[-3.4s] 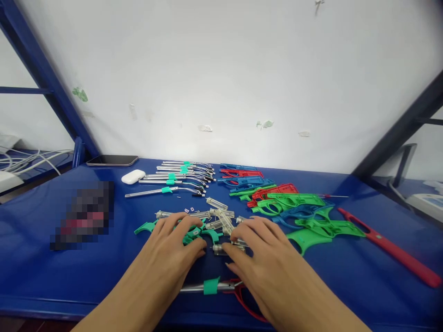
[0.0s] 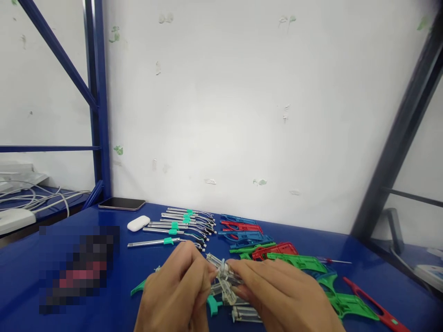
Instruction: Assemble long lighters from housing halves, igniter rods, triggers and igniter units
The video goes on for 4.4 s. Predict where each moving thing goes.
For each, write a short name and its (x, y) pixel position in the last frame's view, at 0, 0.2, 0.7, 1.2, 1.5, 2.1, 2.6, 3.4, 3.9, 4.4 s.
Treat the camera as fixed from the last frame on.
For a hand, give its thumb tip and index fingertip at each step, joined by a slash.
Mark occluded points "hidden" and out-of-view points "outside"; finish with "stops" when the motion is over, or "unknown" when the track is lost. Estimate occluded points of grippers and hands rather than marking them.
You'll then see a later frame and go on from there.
clear plastic igniter unit: (230, 272) (229, 274) (228, 276) (227, 279) (244, 269) outside outside outside (308, 330) outside
small white lever clip: (218, 271) (217, 273) (217, 273) (218, 276) (236, 265) outside outside outside (294, 326) outside
left hand: (197, 271)/(195, 312) (196, 274)/(193, 314) (194, 283)/(196, 322) (193, 291)/(190, 323) (211, 265)/(207, 291) outside outside outside outside outside
right hand: (244, 285)/(229, 265) (247, 287)/(228, 269) (252, 292)/(230, 280) (250, 284)/(233, 295) (264, 273)/(246, 267) outside outside outside (302, 331)/(287, 319) outside/(286, 326)

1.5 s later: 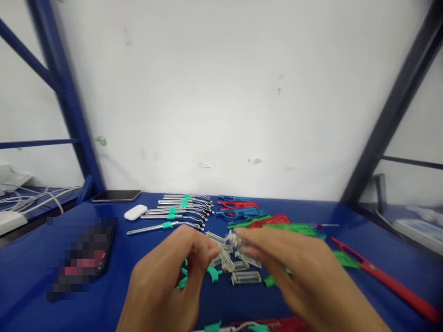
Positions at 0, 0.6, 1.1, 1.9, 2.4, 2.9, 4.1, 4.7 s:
red housing half with metal rod and green trigger: (253, 327) (253, 327) outside (273, 326) (275, 312) stops
clear plastic igniter unit: (237, 241) (318, 324) outside (311, 326) (297, 283) (290, 289) stops
small white lever clip: (228, 239) outside outside outside (285, 282) (276, 290) stops
left hand: (204, 242)/(201, 264) (241, 300)/(253, 319) (220, 318)/outside (251, 298)/(261, 316) (257, 292)/(267, 303) (255, 294)/(269, 300) (253, 298)/(271, 301) (259, 295)/(272, 299)
right hand: (256, 242)/(238, 239) (301, 318)/(274, 296) (296, 310)/(277, 325) (279, 301)/(277, 300) (292, 284)/(279, 276) (288, 293)/(278, 282) (286, 296)/(275, 283) (284, 297)/(281, 287)

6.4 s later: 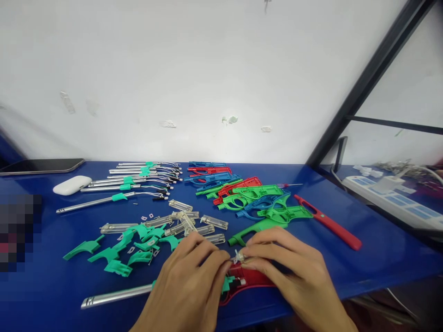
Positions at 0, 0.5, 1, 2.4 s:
clear plastic igniter unit: (244, 257) (243, 260) (242, 261) (241, 273)
left hand: (222, 259)/(233, 267) (218, 265)/(226, 282) (215, 263)/(228, 277) (226, 290)/(235, 269)
right hand: (249, 257)/(244, 258) (248, 260)/(243, 264) (246, 261)/(242, 263) (255, 266)/(236, 266)

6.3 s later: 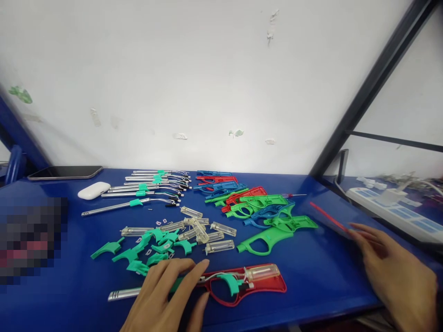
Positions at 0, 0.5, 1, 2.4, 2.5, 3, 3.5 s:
red housing half with metal rod and green trigger: (227, 283) (227, 283) (227, 283) (226, 293) (226, 293) (228, 295) (228, 289)
red housing cover half: (343, 228) (347, 241) (299, 261) (235, 278) (235, 278) (243, 283) (245, 281)
right hand: (355, 231)/(352, 230) (337, 238)/(339, 235) (293, 286)/(284, 267) (241, 301)/(228, 281) (241, 301)/(228, 285) (241, 302)/(231, 269) (243, 297)/(245, 277)

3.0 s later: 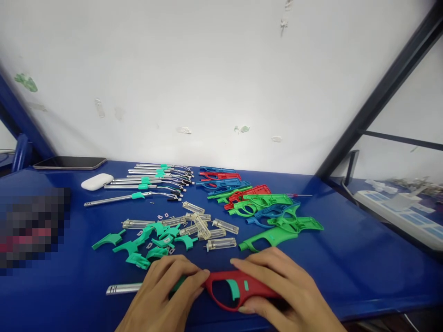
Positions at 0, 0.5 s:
right hand: (242, 302)/(232, 267) (244, 296)/(247, 276)

